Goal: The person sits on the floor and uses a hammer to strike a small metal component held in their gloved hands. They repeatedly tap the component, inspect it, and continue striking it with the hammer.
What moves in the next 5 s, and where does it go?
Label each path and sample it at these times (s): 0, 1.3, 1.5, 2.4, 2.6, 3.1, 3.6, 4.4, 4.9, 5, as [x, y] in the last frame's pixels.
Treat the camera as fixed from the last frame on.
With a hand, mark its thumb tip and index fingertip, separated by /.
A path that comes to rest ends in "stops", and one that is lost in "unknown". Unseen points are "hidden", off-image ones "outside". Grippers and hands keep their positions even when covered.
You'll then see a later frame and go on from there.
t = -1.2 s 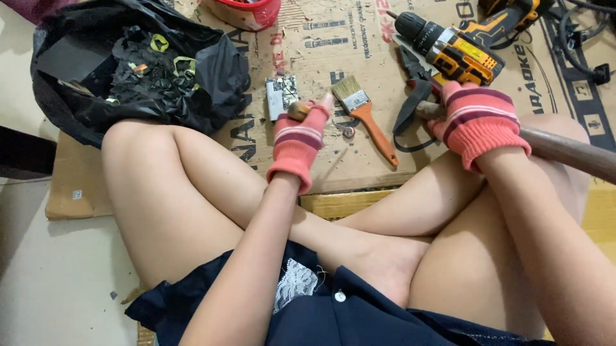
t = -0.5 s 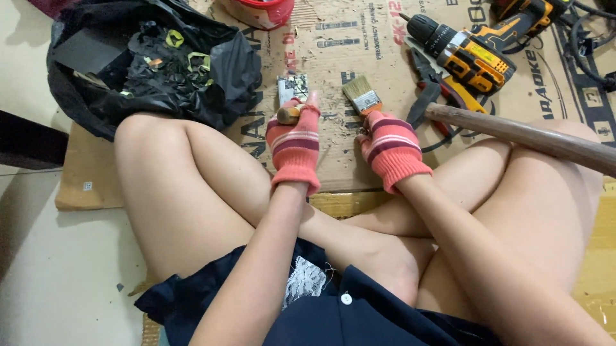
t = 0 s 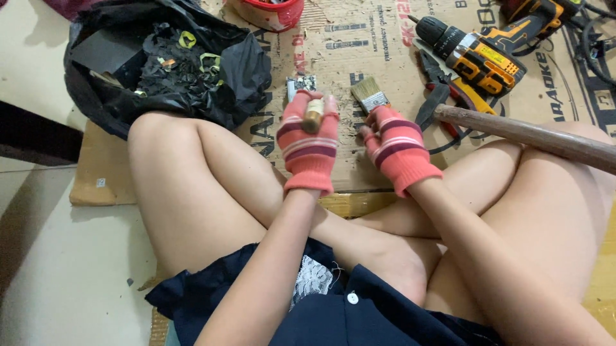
small wooden-handled screwdriver: [313, 114] [375, 138] [377, 140] [362, 130] [366, 136] [363, 133] [360, 137] [395, 130] [388, 131] [391, 142]
small round metal component: [366, 132] [353, 123] [355, 123] [344, 124] [343, 122] [344, 120] [343, 124] [348, 107] [321, 110] [325, 112]
left hand: [330, 99]/[323, 95] [360, 131]/[349, 116] [359, 130]/[350, 116] [355, 118]/[348, 106] [355, 116]/[349, 104] [357, 110]/[353, 99] [358, 109]/[356, 99] [351, 113]/[352, 104] [330, 110]/[329, 110] [335, 113]/[330, 112]
right hand: [365, 132]/[365, 125] [375, 150]/[373, 139] [385, 147]/[377, 146] [380, 140]/[376, 137] [383, 154]/[378, 151] [364, 146]/[363, 144] [363, 147]/[362, 160] [404, 147]/[398, 123] [404, 145]/[392, 134] [409, 148]/[396, 134]

